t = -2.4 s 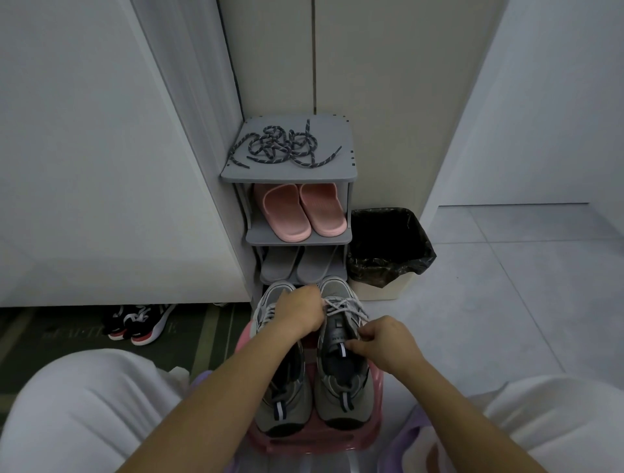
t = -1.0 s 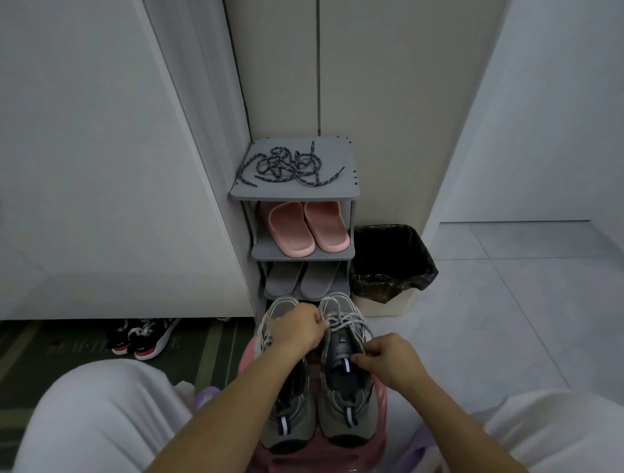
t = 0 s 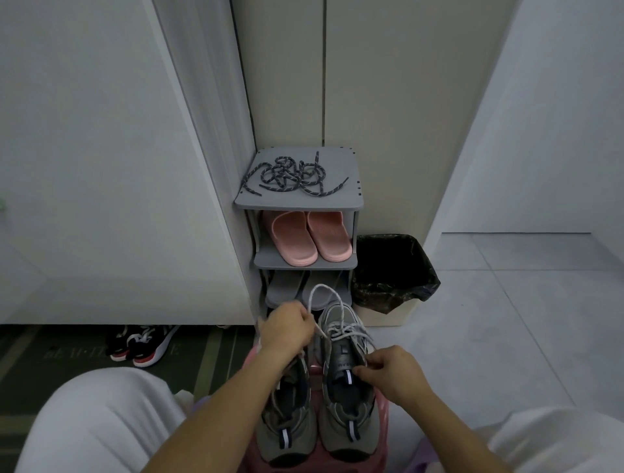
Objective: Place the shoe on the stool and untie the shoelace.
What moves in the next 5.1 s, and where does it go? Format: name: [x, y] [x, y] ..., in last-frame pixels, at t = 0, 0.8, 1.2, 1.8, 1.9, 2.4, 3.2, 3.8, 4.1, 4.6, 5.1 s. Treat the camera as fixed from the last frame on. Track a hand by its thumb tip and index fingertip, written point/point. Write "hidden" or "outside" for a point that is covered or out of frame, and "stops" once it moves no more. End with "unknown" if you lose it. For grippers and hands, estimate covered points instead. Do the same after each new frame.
left hand: [309, 312]/[306, 326] [306, 313]/[311, 313] [315, 322]/[317, 311] [277, 309]/[283, 312] [292, 312]/[297, 308] [313, 321]/[316, 324] [324, 325]/[322, 330] [317, 321]/[314, 324] [330, 323]/[337, 313] [328, 315]/[325, 326] [350, 344]/[334, 319]
right hand: [354, 367]/[378, 380] [353, 366]/[377, 378] [353, 367]/[380, 379] [354, 366]/[377, 378] [353, 366]/[377, 378] [355, 365]/[379, 377] [356, 366]/[380, 378] [356, 335]/[379, 363] [357, 330]/[352, 337] [355, 321]/[358, 332] [356, 325]/[359, 333]

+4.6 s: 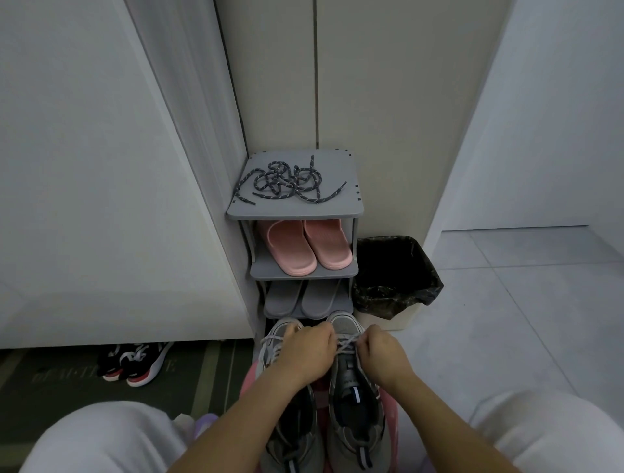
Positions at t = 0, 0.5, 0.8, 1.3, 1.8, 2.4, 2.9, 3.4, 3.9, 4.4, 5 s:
left hand: [332, 330]/[329, 341] [356, 360]/[338, 332] [355, 362]/[335, 337] [355, 360]/[332, 351] [355, 364]/[324, 358] [341, 348]/[318, 345] [349, 371]/[330, 356] [349, 373]/[332, 356] [350, 372]/[330, 360] [351, 373]/[337, 343] [352, 373]/[341, 345]
right hand: [360, 334]/[364, 345] [362, 337]/[365, 347] [355, 339]/[367, 352] [361, 340]/[371, 352] [368, 337]/[376, 351] [366, 338]/[376, 350] [360, 340]/[370, 352] [366, 342]/[375, 354] [376, 330]/[375, 342] [367, 339]/[372, 355] [367, 341]/[371, 353]

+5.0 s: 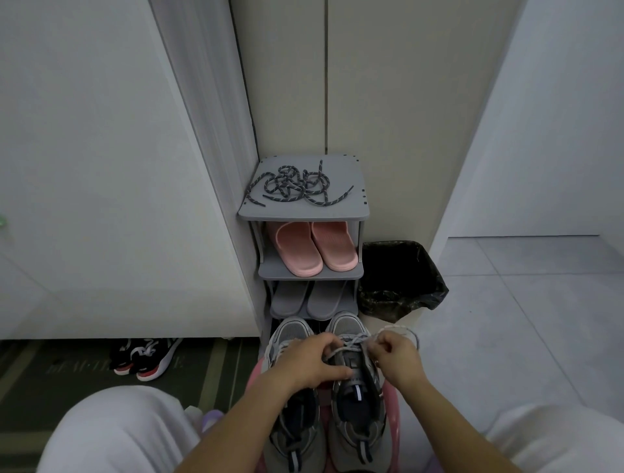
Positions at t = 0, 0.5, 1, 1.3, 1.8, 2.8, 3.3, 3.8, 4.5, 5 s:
left hand: [354, 371]/[344, 344] [355, 372]/[347, 346] [354, 370]/[348, 342] [355, 370]/[347, 342] [353, 372]/[346, 343] [339, 339]/[336, 338] [335, 338]/[336, 340] [334, 336]/[332, 344] [333, 333]/[329, 338] [340, 337]/[335, 340]
right hand: [371, 341]/[374, 352] [365, 345]/[372, 355] [366, 345]/[373, 357] [397, 332]/[385, 340] [361, 345]/[366, 357] [378, 331]/[366, 323] [375, 324]/[366, 324] [369, 339]/[371, 341] [353, 370]/[364, 362] [358, 370]/[362, 370]

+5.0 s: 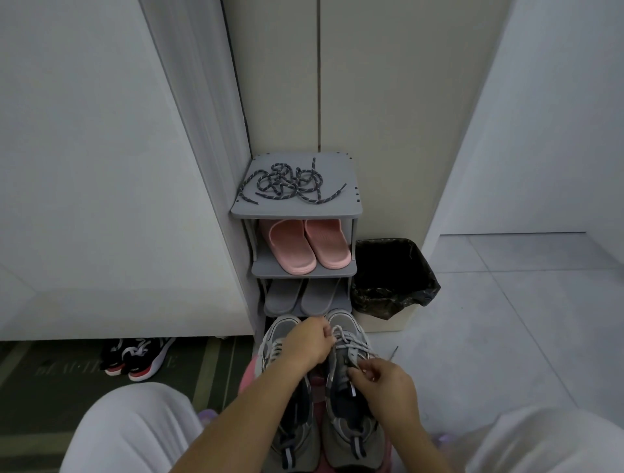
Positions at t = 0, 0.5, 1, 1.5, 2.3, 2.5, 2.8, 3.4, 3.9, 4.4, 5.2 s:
light gray shoelace: [349, 342] [348, 339] [341, 332] [338, 329] [335, 334] [343, 337] [338, 338] [343, 337] [339, 337] [351, 339] [344, 337]
left hand: [334, 334]/[328, 337] [332, 322]/[325, 329] [321, 298]/[314, 310] [308, 296]/[301, 304] [283, 315]/[291, 309] [323, 338]/[328, 334] [280, 309]/[288, 304] [313, 331]/[321, 328] [288, 318]/[289, 321] [329, 334]/[335, 325] [351, 349]/[337, 332]
right hand: [351, 366]/[355, 366] [357, 371]/[363, 384] [358, 373]/[369, 392] [359, 372]/[372, 391] [359, 367]/[363, 378] [360, 367]/[363, 379] [361, 369]/[367, 383] [361, 370]/[372, 388] [360, 371]/[371, 386] [374, 328]/[366, 331] [355, 327]/[359, 334]

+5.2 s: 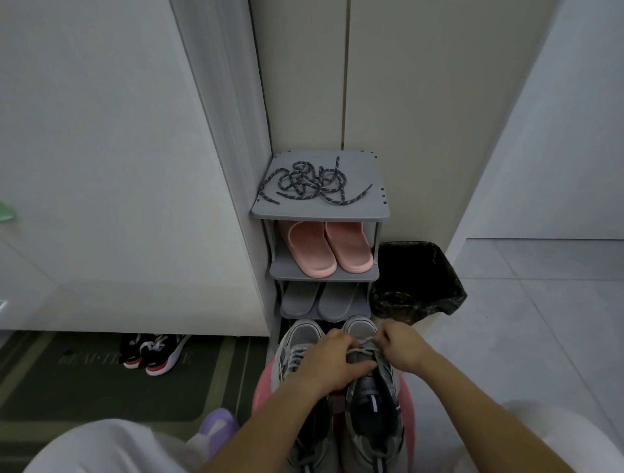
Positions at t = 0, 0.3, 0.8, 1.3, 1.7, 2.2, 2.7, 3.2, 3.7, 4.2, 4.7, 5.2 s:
light gray shoelace: [366, 347] [365, 346] [367, 339] [369, 336] [368, 332] [371, 324] [369, 315] [369, 329] [368, 343] [374, 334] [371, 343] [360, 345]
left hand: [373, 360]/[358, 341] [373, 364]/[358, 343] [369, 367]/[355, 330] [369, 366]/[354, 332] [371, 367]/[355, 331] [372, 364]/[354, 330] [370, 364]/[353, 330] [371, 363]/[353, 330] [370, 363]/[353, 329] [370, 363]/[352, 331] [371, 364]/[353, 329] [359, 343]/[358, 345]
right hand: [377, 337]/[383, 345] [369, 333]/[378, 336] [375, 317]/[383, 325] [386, 320]/[397, 337] [373, 341]/[395, 354] [387, 314]/[410, 330] [400, 292]/[404, 309] [384, 330]/[398, 342] [379, 343]/[395, 358] [389, 320]/[406, 340] [400, 321]/[402, 339] [365, 361]/[383, 374]

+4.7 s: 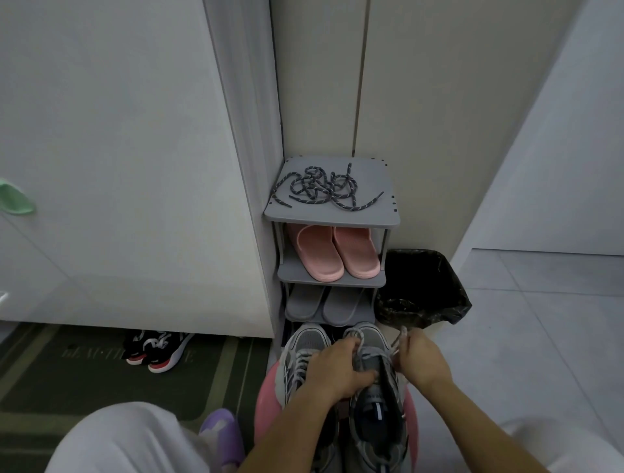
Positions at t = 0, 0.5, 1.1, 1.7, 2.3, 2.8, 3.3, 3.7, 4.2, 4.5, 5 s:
light gray shoelace: [376, 348] [366, 350] [347, 323] [369, 353] [344, 329] [349, 337] [354, 333] [349, 329] [335, 320] [329, 317] [373, 336]
left hand: [377, 369]/[359, 334] [365, 348]/[364, 350] [325, 271]/[329, 276] [350, 344]/[352, 341] [325, 298]/[324, 305] [350, 338]/[341, 344] [373, 366]/[354, 360] [354, 336]/[351, 348] [330, 308]/[335, 314] [321, 304]/[324, 310] [364, 349]/[358, 349]
right hand: [406, 328]/[407, 346] [371, 366]/[389, 380] [379, 373]/[376, 379] [378, 371]/[376, 377] [370, 350]/[391, 376] [358, 342]/[366, 348] [351, 304]/[354, 309] [350, 306]/[353, 312] [360, 374]/[360, 381] [353, 377]/[370, 360] [361, 380]/[366, 354]

